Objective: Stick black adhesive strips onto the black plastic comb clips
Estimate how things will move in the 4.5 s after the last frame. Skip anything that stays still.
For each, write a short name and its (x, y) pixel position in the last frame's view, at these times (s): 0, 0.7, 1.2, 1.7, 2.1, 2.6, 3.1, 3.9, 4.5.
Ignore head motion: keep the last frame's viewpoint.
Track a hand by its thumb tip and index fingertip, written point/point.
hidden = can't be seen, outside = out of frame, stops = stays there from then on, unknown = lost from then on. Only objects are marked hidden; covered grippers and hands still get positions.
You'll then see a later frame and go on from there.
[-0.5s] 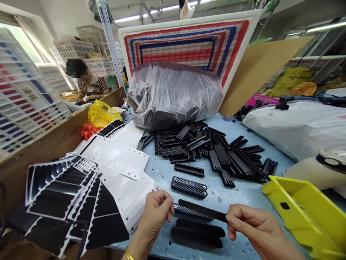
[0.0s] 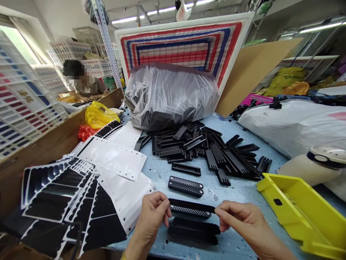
black adhesive strip: (192, 206) (189, 199) (195, 204) (189, 204) (187, 205) stops
black patterned comb clip: (190, 212) (190, 212) (187, 209) (187, 205) (185, 207) stops
left hand: (175, 198)/(170, 208) (174, 194)/(170, 204) (169, 206)/(168, 200) (172, 206)/(175, 197) (171, 204)/(175, 198) (172, 205)/(175, 199) (172, 205)/(175, 199) (173, 198)/(174, 200) (174, 197)/(174, 196)
right hand: (211, 208)/(218, 223) (195, 199)/(190, 203) (196, 206)/(193, 209) (193, 206)/(188, 206) (193, 208)/(188, 209) (193, 207)/(190, 212) (193, 208)/(193, 214) stops

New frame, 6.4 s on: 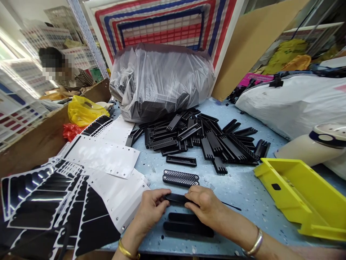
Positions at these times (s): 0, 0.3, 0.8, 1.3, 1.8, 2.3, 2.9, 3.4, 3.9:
black adhesive strip: (181, 199) (181, 199) (183, 201) (182, 201) (183, 201) (181, 199) (185, 200) (189, 203) (194, 203)
black patterned comb clip: (180, 203) (180, 203) (182, 204) (181, 204) (183, 204) hidden hidden (189, 207) (194, 207)
left hand: (171, 202)/(172, 191) (170, 201)/(172, 191) (176, 195)/(179, 197) (176, 195)/(178, 196) (178, 196)/(178, 199) (183, 199)/(178, 201) (182, 197)/(174, 203) (182, 199)/(176, 202) (191, 207)/(191, 204)
right hand: (187, 203)/(186, 208) (187, 203)/(186, 207) (186, 206)/(182, 203) (188, 205)/(182, 202) (188, 204)/(182, 204) (188, 203)/(184, 206) (192, 207)/(184, 200) (211, 210)/(205, 206) (205, 208)/(200, 206)

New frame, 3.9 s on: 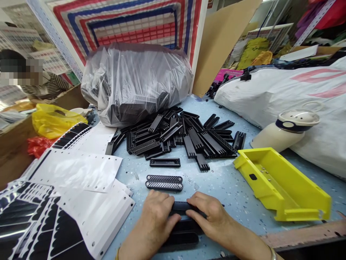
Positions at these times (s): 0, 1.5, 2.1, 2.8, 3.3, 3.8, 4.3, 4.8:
black adhesive strip: (177, 207) (180, 204) (181, 207) (182, 207) (182, 206) (182, 206) (149, 206) (183, 206)
thin black pick tool: hidden (199, 211) (191, 203) hidden hidden hidden hidden hidden
left hand: (175, 211)/(175, 208) (177, 207)/(181, 210) (176, 211)/(179, 214) (176, 211)/(180, 214) (176, 211)/(181, 212) (177, 211)/(181, 212) (174, 206)/(178, 215) (178, 212)/(184, 210)
right hand: (189, 209)/(184, 208) (208, 212)/(200, 214) (197, 201)/(192, 211) (198, 203)/(193, 216) (190, 201)/(192, 208) (193, 196)/(190, 208) (189, 213)/(182, 216) (190, 202)/(189, 204)

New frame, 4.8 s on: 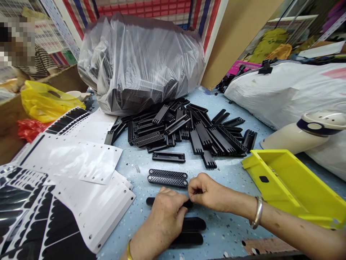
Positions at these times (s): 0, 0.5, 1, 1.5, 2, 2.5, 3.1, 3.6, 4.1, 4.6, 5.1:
black adhesive strip: (187, 204) (184, 203) (183, 204) (180, 204) (175, 203) (174, 203) (174, 202) (172, 200) (173, 201) stops
left hand: (181, 209)/(188, 208) (180, 207)/(184, 208) (178, 207)/(182, 205) (175, 209)/(183, 197) (165, 202)/(171, 212) (165, 202)/(171, 212) (166, 202)/(172, 208) (164, 201)/(168, 210) (164, 201)/(167, 211) (164, 201)/(167, 212) (167, 203)/(175, 203)
right hand: (195, 201)/(194, 203) (206, 187)/(202, 194) (192, 209)/(187, 210) (187, 201)/(192, 207) (185, 199)/(192, 207) (186, 197)/(193, 205) (186, 196)/(194, 203) (184, 198)/(193, 213) (188, 194)/(195, 203) stops

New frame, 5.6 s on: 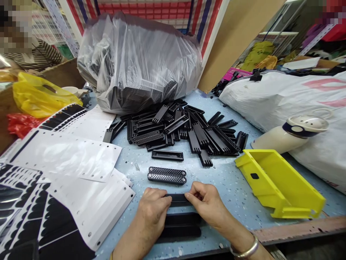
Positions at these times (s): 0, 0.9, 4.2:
white-backed sheets of black strips: (68, 154) (68, 154) (125, 176)
left hand: (167, 200)/(174, 200) (167, 198)/(175, 202) (92, 216)/(80, 195)
right hand: (186, 193)/(194, 201) (190, 187)/(194, 197) (119, 175)/(114, 170)

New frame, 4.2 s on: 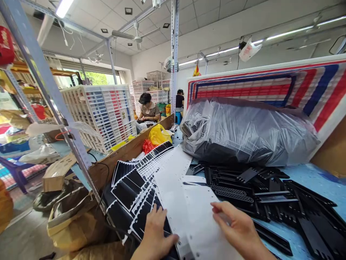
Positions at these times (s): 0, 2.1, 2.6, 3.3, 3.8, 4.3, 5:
white-backed sheets of black strips: (204, 220) (148, 191) (150, 212) (158, 196) (163, 171) (168, 177) (166, 187)
left hand: (175, 236)/(167, 210) (154, 217)/(161, 210) (145, 207)/(144, 211) (144, 179)/(142, 175) (158, 155)/(156, 152) (169, 216)/(166, 189) (148, 200)/(147, 202)
right hand: (216, 214)/(208, 207) (156, 232)/(152, 219) unknown

